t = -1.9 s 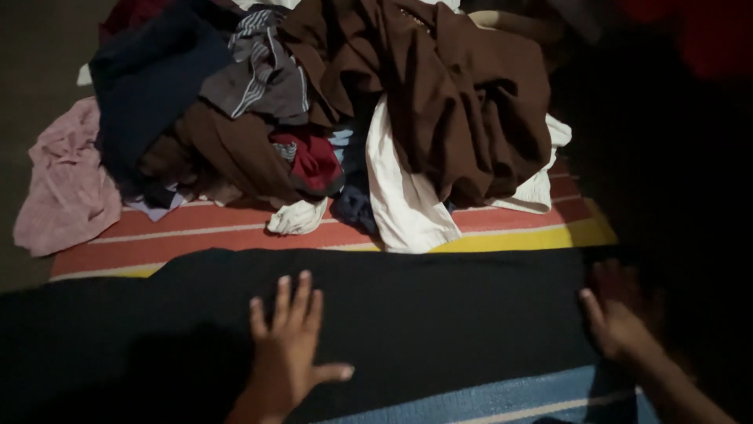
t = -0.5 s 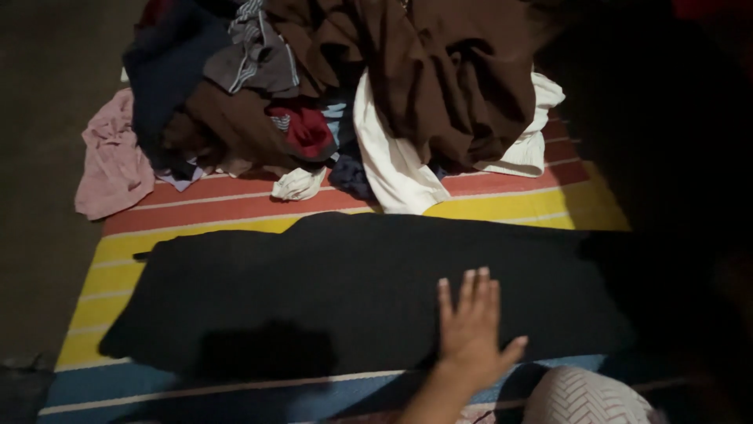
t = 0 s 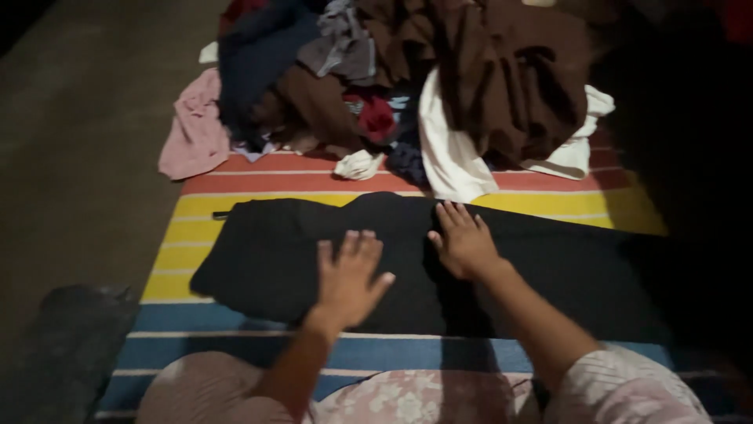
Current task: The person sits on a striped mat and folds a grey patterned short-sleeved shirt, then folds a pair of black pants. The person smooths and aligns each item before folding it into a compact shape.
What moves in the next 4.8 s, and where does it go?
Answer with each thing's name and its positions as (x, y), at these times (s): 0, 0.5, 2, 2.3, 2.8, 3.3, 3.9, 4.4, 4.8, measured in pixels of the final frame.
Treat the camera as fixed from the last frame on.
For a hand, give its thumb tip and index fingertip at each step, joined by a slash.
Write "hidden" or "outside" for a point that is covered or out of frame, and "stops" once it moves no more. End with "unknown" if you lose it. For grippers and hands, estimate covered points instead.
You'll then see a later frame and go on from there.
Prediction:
black pants: (424, 269) (424, 269) (421, 283) (416, 256) (407, 254) (397, 246) (391, 250) (386, 260) (378, 263)
left hand: (390, 275)/(376, 240) (271, 220)/(236, 210) (233, 304)/(222, 313) (177, 227)/(173, 226) (278, 201)/(266, 213) (340, 205)/(350, 206) (282, 209)/(278, 193) (374, 229)/(378, 204) (360, 236)/(366, 215)
right hand: (431, 235)/(440, 205) (428, 237)/(443, 207) (388, 342)/(394, 333) (392, 258)/(401, 268) (386, 199)/(391, 198) (344, 238)/(342, 212) (464, 238)/(462, 220) (452, 311)/(443, 294) (466, 321)/(470, 323)

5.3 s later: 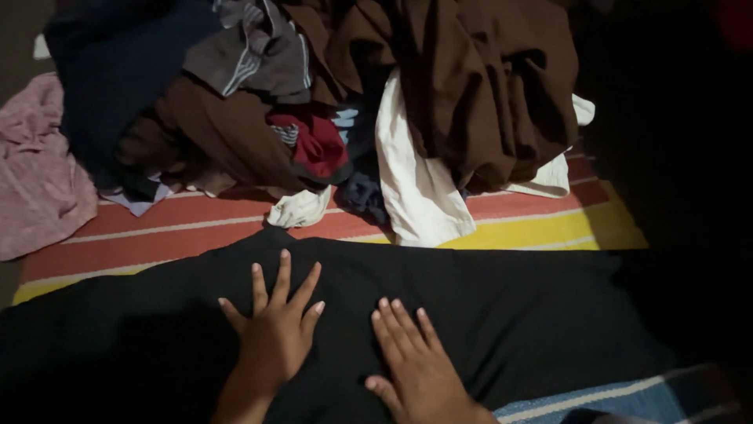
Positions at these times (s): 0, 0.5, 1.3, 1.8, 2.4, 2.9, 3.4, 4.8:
black pants: (347, 330) (347, 330) (349, 335) (350, 330) (288, 381) (288, 381) (288, 381) (349, 332)
left hand: (322, 308)/(320, 267) (278, 295)/(249, 258) (57, 387)/(65, 343) (102, 380)/(63, 395) (141, 344)/(102, 297) (316, 404)/(281, 348) outside outside
right hand: (367, 380)/(380, 316) (415, 329)/(435, 282) (417, 324)/(423, 284) (406, 328)/(413, 286) (353, 344)/(368, 289) (527, 313)/(554, 282) (541, 304)/(561, 266) (676, 231)/(670, 231)

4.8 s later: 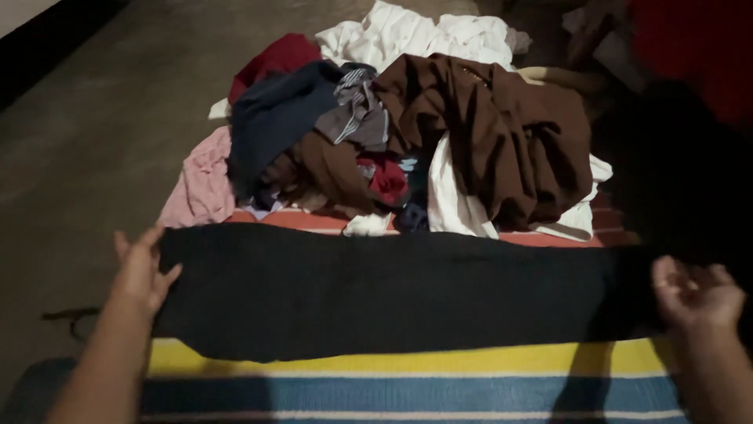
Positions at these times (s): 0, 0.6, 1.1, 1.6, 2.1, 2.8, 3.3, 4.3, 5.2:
black pants: (382, 294) (374, 299) (365, 329) (363, 328) (357, 301) (362, 306) (362, 311) (362, 316) (359, 318)
left hand: (160, 227)/(120, 234) (115, 333)/(118, 347) (118, 351)/(88, 341) (169, 286)/(148, 299) (237, 262)/(224, 243) (352, 251)/(352, 242) (372, 375)/(374, 341) (341, 266)/(351, 255) (452, 349)/(459, 322)
right hand: (681, 272)/(679, 275) (661, 338)/(649, 308) (655, 339)/(657, 319) (420, 284)/(415, 259) (409, 278)/(397, 260) (439, 370)/(434, 359) (544, 295)/(545, 266) (583, 307)/(599, 282) (472, 247)/(470, 247)

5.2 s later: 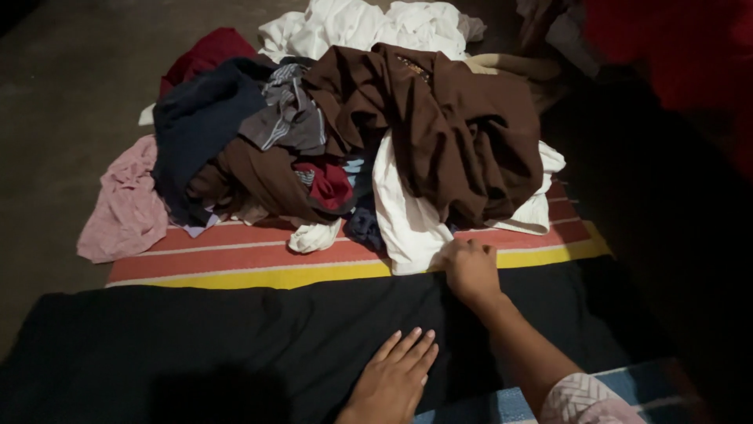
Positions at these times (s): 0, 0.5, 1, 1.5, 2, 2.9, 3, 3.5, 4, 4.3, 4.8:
black pants: (324, 351) (323, 355) (329, 360) (310, 369) (261, 362) (268, 360) (268, 360) (265, 359) (263, 357) (247, 353) (270, 348)
left hand: (426, 382)/(433, 349) (425, 387)/(431, 355) (426, 394)/(428, 363) (384, 387)/(384, 365) (348, 346)/(326, 323) (313, 307)/(311, 299) (327, 310)/(331, 319) (350, 324)/(348, 308) (357, 316)/(350, 317) (336, 299)/(332, 300) (476, 272)/(461, 262)
right hand: (444, 262)/(442, 261) (583, 307)/(592, 317) (620, 300)/(639, 291) (569, 287)/(586, 271) (463, 302)/(472, 296) (452, 308)/(464, 289) (440, 315)/(464, 284) (366, 398)/(361, 357) (364, 419)/(360, 370) (493, 383)/(495, 369) (528, 383)/(527, 363)

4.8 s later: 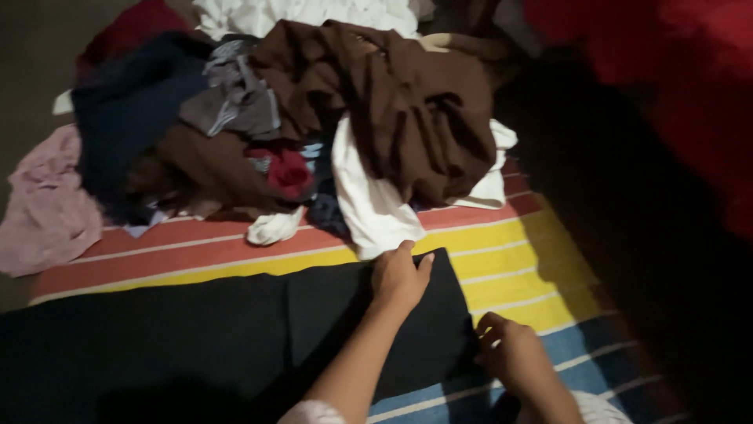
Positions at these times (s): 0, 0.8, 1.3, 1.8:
black pants: (218, 353) (251, 349) (214, 372) (204, 378)
left hand: (429, 255)/(414, 246) (446, 269)/(444, 258) (405, 366)/(347, 299) (348, 364)/(304, 322)
right hand: (482, 356)/(480, 338) (488, 334)/(490, 328) (405, 319)/(419, 283) (441, 305)/(437, 283)

